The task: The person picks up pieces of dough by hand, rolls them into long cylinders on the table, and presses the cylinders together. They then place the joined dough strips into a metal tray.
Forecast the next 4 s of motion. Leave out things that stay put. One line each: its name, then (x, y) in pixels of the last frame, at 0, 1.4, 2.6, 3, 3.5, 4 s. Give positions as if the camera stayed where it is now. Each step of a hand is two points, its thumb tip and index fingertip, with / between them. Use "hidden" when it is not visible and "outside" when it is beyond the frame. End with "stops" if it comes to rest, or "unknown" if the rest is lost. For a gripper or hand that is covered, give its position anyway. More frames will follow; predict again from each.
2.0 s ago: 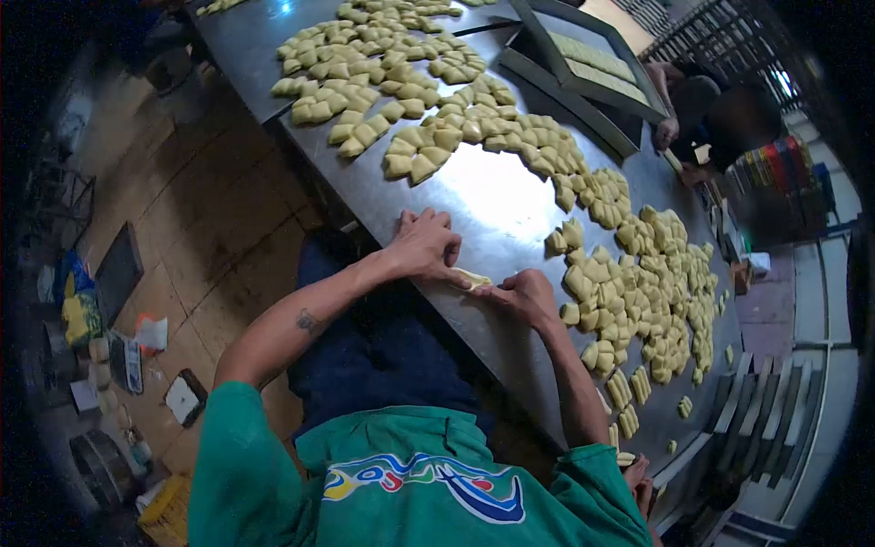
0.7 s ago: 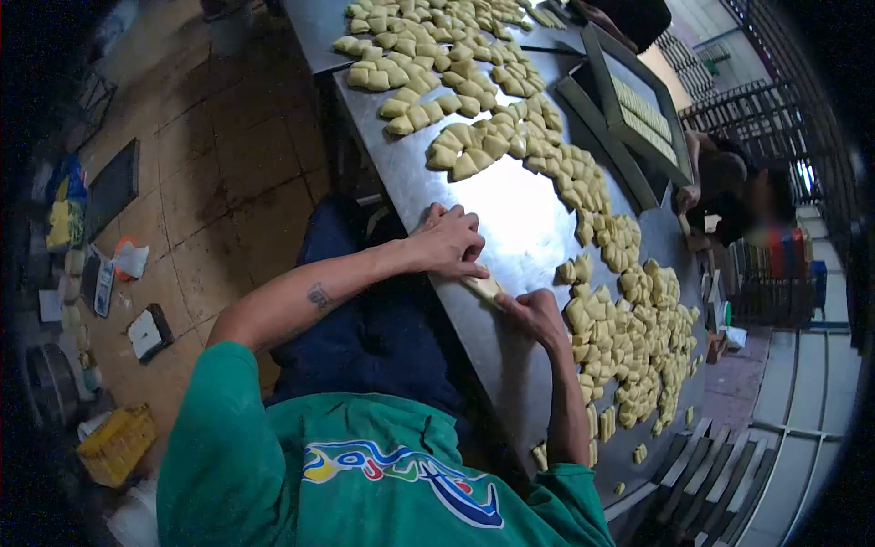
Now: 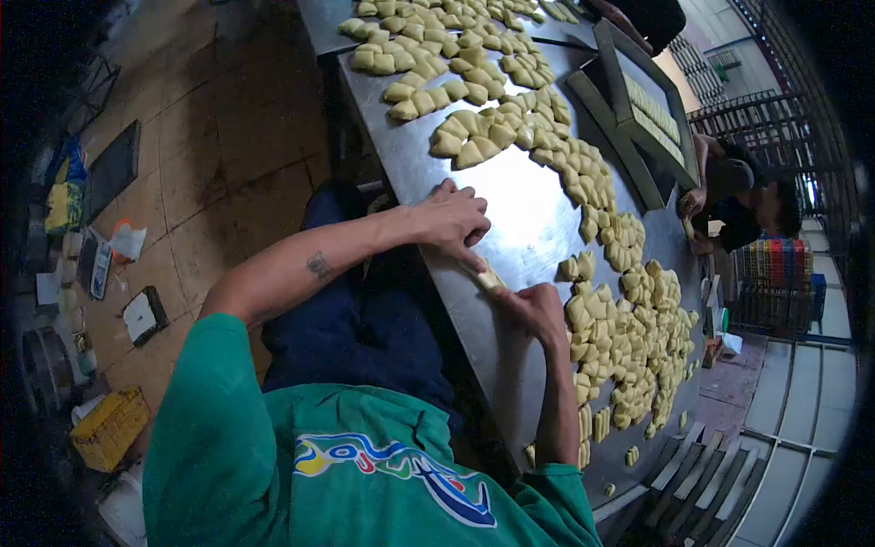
pale yellow dough piece: (487, 280) (498, 272) (503, 256) stops
pale yellow dough piece: hidden hidden (562, 230) (504, 245) (504, 270) (489, 303)
left hand: (482, 269)/(463, 239) (489, 263)/(494, 248) (503, 216)/(497, 214) (502, 232)/(501, 231) (501, 275)/(503, 266) (496, 294)/(489, 289)
right hand: (497, 290)/(518, 310) (517, 292)/(526, 291) (565, 224)/(569, 224) (520, 257)/(525, 239) (508, 275)/(515, 259) (498, 296)/(490, 300)

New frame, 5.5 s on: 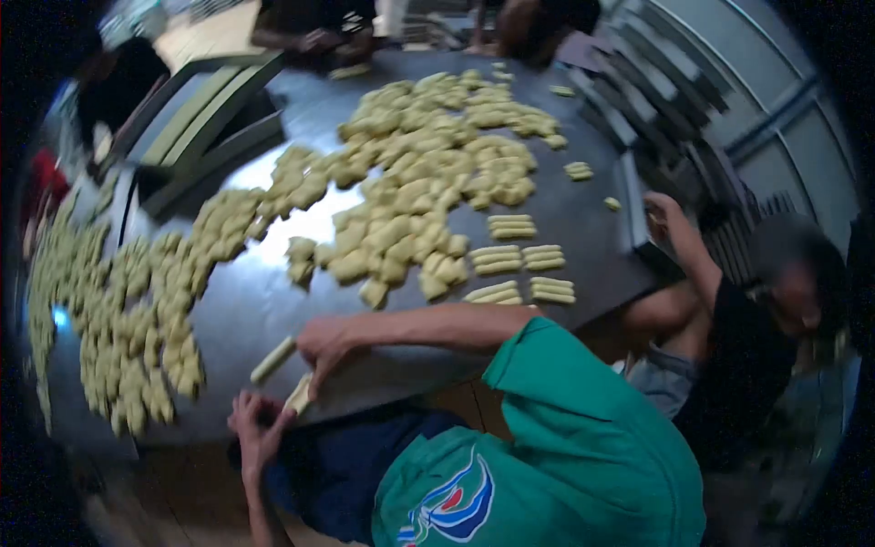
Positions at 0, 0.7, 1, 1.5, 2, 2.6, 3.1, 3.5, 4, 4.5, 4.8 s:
pale yellow dough piece: (301, 395) (299, 394) (296, 398) (303, 392) (305, 391) (298, 389) (299, 381) (297, 379) (275, 357) stops
left hand: (294, 416)/(275, 412) (284, 394)/(267, 404) (280, 392)/(263, 403) (289, 400)/(263, 392) (289, 395)/(265, 400) (278, 398)/(260, 402) (275, 394)/(258, 401) (266, 401)/(259, 399) (242, 378)/(240, 372) (244, 376)/(243, 370) (257, 373)/(239, 359)
right hand: (318, 397)/(328, 363) (292, 386)/(310, 350) (297, 395)/(307, 356) (300, 398)/(317, 355) (299, 395)/(320, 357) (292, 394)/(314, 343) (292, 373)/(317, 343) (295, 362)/(316, 346) (290, 337)/(281, 330) (291, 334)/(278, 330) (291, 352)/(272, 331)

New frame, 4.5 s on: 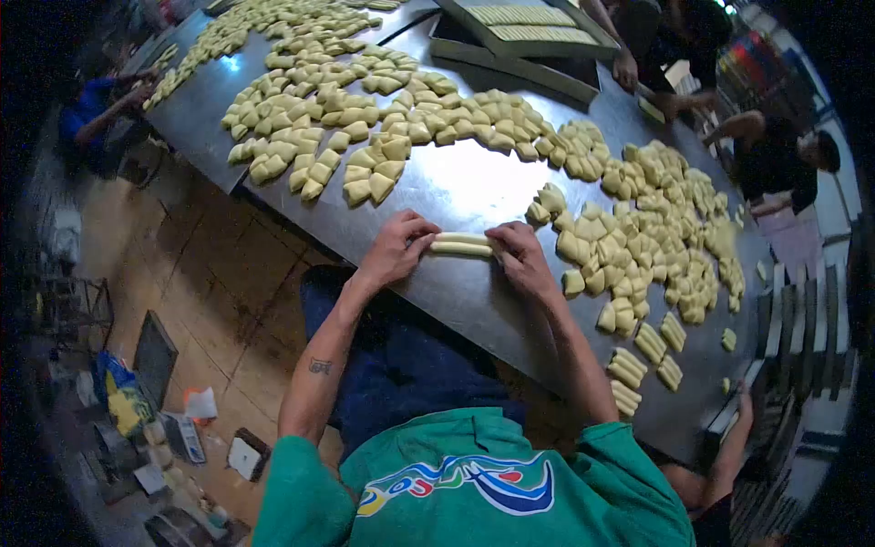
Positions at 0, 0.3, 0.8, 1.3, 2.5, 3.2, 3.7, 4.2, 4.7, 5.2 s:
pale yellow dough piece: hidden hidden hidden (529, 150) (454, 333) (451, 348) (447, 348) (417, 350) (447, 321) (445, 287)
left hand: (432, 236)/(435, 232) (447, 246)/(443, 221) (440, 259)/(431, 222) (428, 238)/(420, 226) (443, 330)/(438, 328) (444, 346)/(450, 338) (433, 351)/(430, 336) (408, 351)/(412, 338) (438, 312)/(439, 310) (432, 282)/(413, 274)
right hand: (498, 248)/(491, 235) (486, 259)/(486, 231) (480, 247)/(487, 222) (524, 153)/(531, 147) (463, 322)/(458, 319) (454, 344)/(455, 332) (447, 339)/(446, 330) (433, 354)/(430, 342) (445, 321)/(444, 314) (460, 284)/(476, 284)

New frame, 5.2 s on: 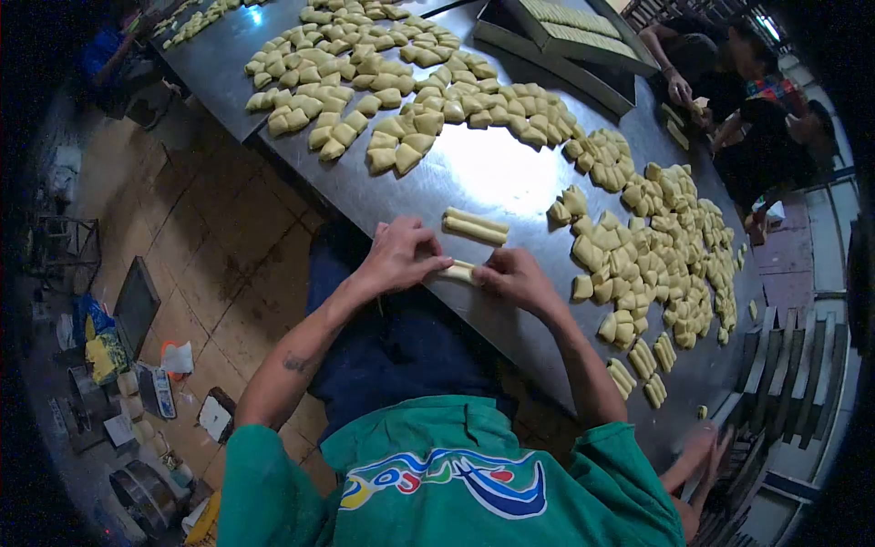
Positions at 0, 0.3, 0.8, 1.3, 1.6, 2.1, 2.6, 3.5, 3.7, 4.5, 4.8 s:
pale yellow dough piece: (459, 272) (460, 273) (463, 270) (458, 270) (464, 265) (465, 267) (465, 269) (464, 259) (467, 261) (481, 243) (487, 207)
left hand: (447, 265)/(428, 254) (455, 269)/(431, 257) (462, 270)/(433, 254) (454, 255)/(431, 243) (457, 272)/(431, 247) (457, 272)/(431, 251) (447, 262)/(420, 243) (450, 251)/(425, 236) (453, 246)/(430, 234) (443, 249)/(446, 242) (457, 198)/(460, 192)
right hand: (474, 271)/(489, 274) (464, 270)/(487, 282) (465, 273)/(501, 280) (468, 262)/(511, 280) (473, 280)/(506, 276) (476, 284)/(515, 279) (478, 272)/(514, 283) (480, 252)/(514, 265) (483, 252)/(513, 271) (515, 257)/(512, 250) (517, 221)/(519, 211)

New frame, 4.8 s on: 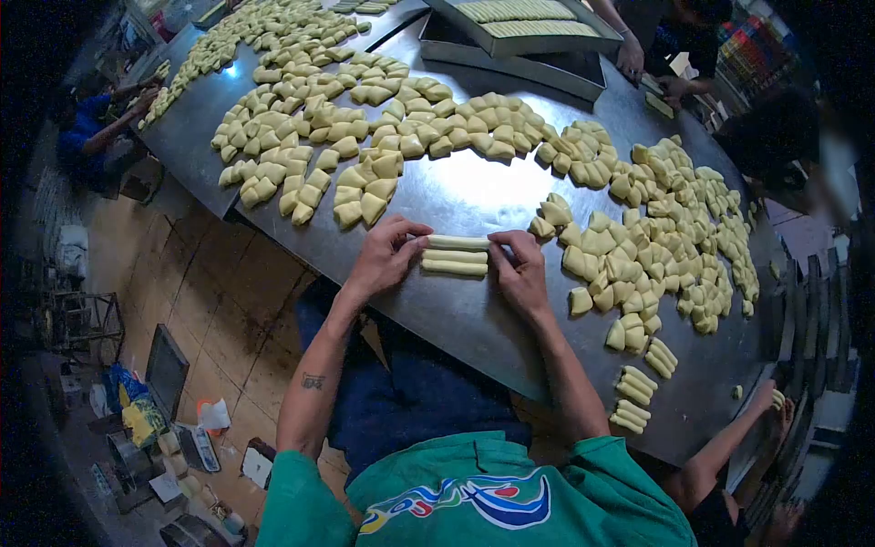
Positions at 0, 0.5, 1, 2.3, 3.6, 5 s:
pale yellow dough piece: (455, 256) (454, 258) (450, 258) (529, 367) (680, 334) (680, 334)
pale yellow dough piece: (454, 268) (454, 269) (448, 264) (527, 374) (675, 339) (675, 339)
pale yellow dough piece: (458, 242) (454, 246) (452, 252) (535, 361) (685, 331) (685, 331)
left hand: (425, 240)/(428, 233) (422, 248)/(428, 239) (442, 283)/(444, 243) (477, 360)/(483, 340) (455, 346)/(462, 334) (311, 224)/(298, 226)
right hand: (494, 248)/(494, 238) (491, 253)/(488, 244) (454, 286)/(457, 241) (582, 372)/(576, 357) (589, 307)/(596, 314) (413, 310)/(443, 255)

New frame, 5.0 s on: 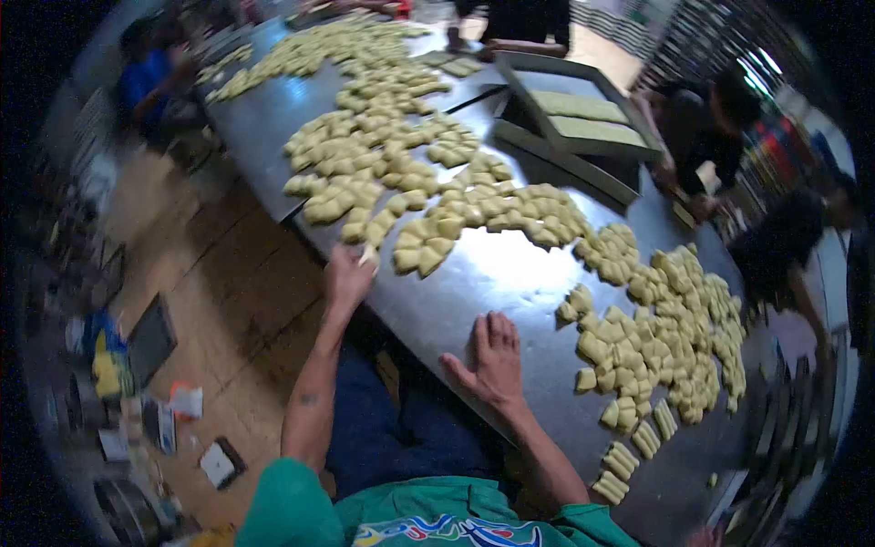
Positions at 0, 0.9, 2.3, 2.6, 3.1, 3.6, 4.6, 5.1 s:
pale yellow dough piece: (368, 254) (473, 347) (477, 361) (469, 359) (477, 361) stops
left hand: (371, 258)/(356, 256) (463, 342)/(467, 334) (473, 353)/(469, 346) (461, 352)/(443, 344) (466, 362)/(447, 345) (463, 358)/(448, 343) (471, 358)/(448, 338) (473, 356)/(449, 338)
right hand: (448, 358)/(484, 317) (485, 350)/(474, 340) (478, 350)/(481, 351) (482, 355)/(495, 360) (492, 365)/(515, 371) (489, 361)/(520, 368) (485, 360)/(514, 351) (481, 360)/(519, 350)

